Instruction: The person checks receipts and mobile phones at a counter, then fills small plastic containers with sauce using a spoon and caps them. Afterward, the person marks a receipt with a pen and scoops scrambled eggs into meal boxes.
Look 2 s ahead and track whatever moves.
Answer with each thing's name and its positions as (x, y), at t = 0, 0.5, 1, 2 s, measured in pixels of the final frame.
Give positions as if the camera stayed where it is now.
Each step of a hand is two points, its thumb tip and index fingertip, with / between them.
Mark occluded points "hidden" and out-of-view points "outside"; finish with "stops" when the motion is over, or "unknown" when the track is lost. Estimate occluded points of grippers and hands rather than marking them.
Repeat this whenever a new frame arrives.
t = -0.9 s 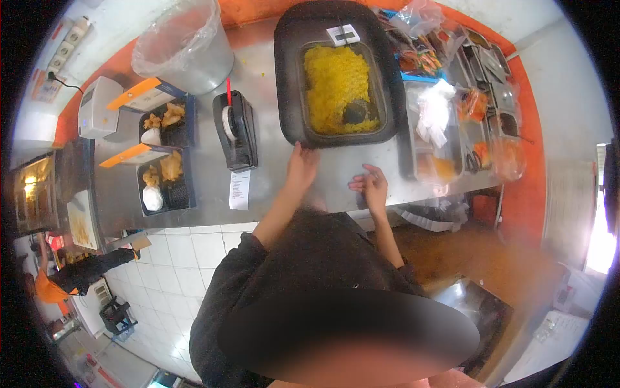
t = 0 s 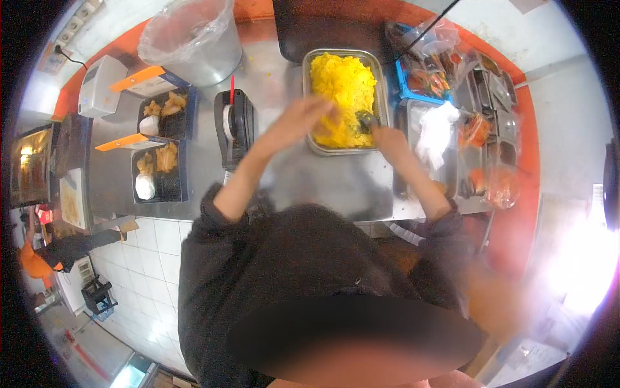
left hand: (329, 104)/(336, 114) (318, 143)/(324, 157) (318, 143)/(326, 157) (296, 151)/(303, 160)

